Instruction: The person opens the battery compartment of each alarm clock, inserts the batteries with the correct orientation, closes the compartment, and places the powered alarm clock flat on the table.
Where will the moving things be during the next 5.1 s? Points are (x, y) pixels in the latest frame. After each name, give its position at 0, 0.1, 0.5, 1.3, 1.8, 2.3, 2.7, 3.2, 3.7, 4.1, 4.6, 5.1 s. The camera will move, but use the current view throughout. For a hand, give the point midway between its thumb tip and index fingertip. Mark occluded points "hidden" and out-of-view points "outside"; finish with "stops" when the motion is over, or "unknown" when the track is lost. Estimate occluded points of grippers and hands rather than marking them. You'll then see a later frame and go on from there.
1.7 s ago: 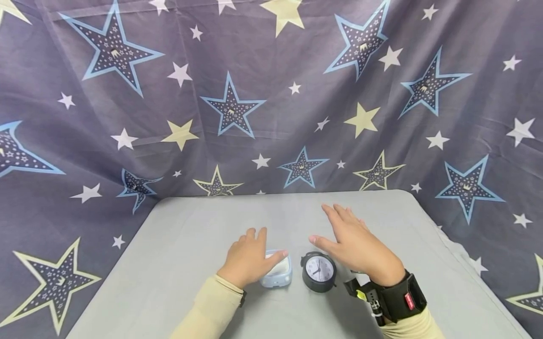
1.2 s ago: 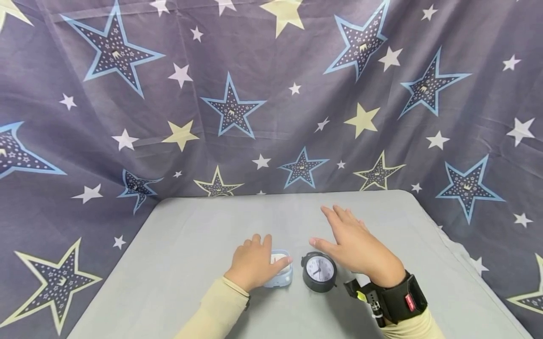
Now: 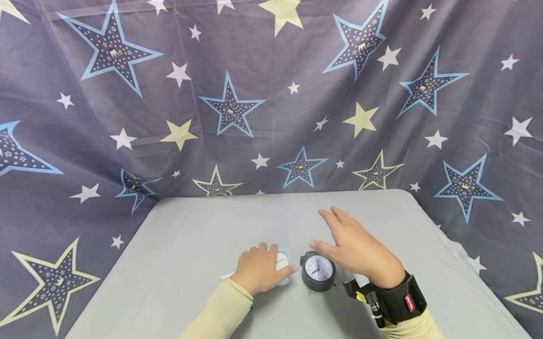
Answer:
light blue square alarm clock: (280, 266) (280, 266) (280, 266) (280, 262) (278, 258) (280, 257) (281, 255) (281, 254) (279, 253) (278, 254) (280, 260) (280, 265)

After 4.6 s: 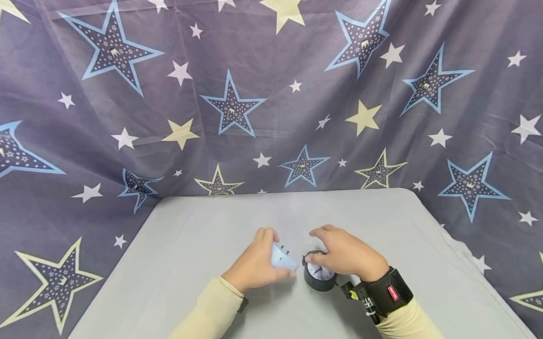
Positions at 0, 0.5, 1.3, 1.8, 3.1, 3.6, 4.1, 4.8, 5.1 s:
left hand: (279, 256) (279, 264) (276, 273) (275, 274) (276, 267) stops
right hand: (302, 243) (300, 247) (297, 253) (296, 254) (292, 257) (290, 263) stops

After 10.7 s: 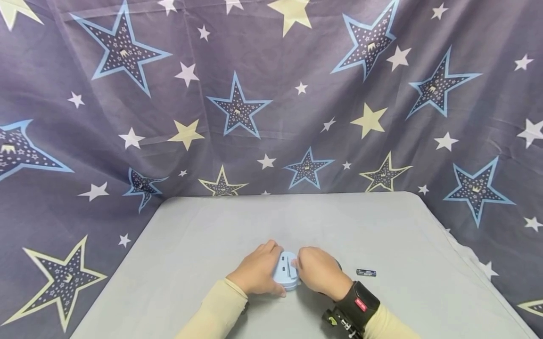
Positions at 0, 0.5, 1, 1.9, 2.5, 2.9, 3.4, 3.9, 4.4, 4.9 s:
light blue battery cover: (293, 268) (298, 275) (301, 285) (304, 301) (304, 313) (304, 315) stops
left hand: (277, 270) (278, 270) (277, 270) (277, 270) (277, 270) (277, 270) (277, 269) (277, 269) (274, 267) (251, 270)
right hand: (290, 263) (295, 270) (299, 279) (299, 295) (299, 306) stops

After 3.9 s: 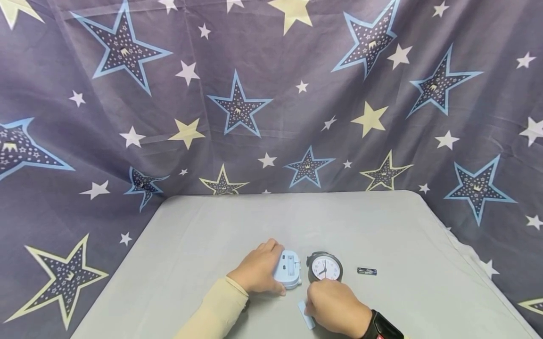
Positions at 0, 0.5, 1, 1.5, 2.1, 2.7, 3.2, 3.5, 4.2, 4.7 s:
white battery: hidden hidden hidden (244, 271) (243, 271) (243, 268) (250, 258) (257, 251) (279, 244) (282, 246)
left hand: (278, 268) (274, 266) (251, 268) (238, 273) (237, 272) (239, 268) (245, 259) (253, 252) (274, 243) (277, 244)
right hand: (302, 309) (301, 308) (302, 307) (301, 305) (300, 300) (293, 279) (286, 266) stops

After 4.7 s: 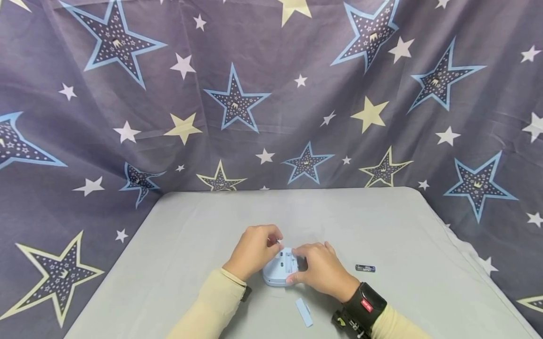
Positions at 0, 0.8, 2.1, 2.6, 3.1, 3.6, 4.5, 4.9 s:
white battery: (280, 244) (285, 247) (289, 253) (289, 253) (289, 254) (289, 255) stops
left hand: (275, 241) (279, 246) (286, 252) stops

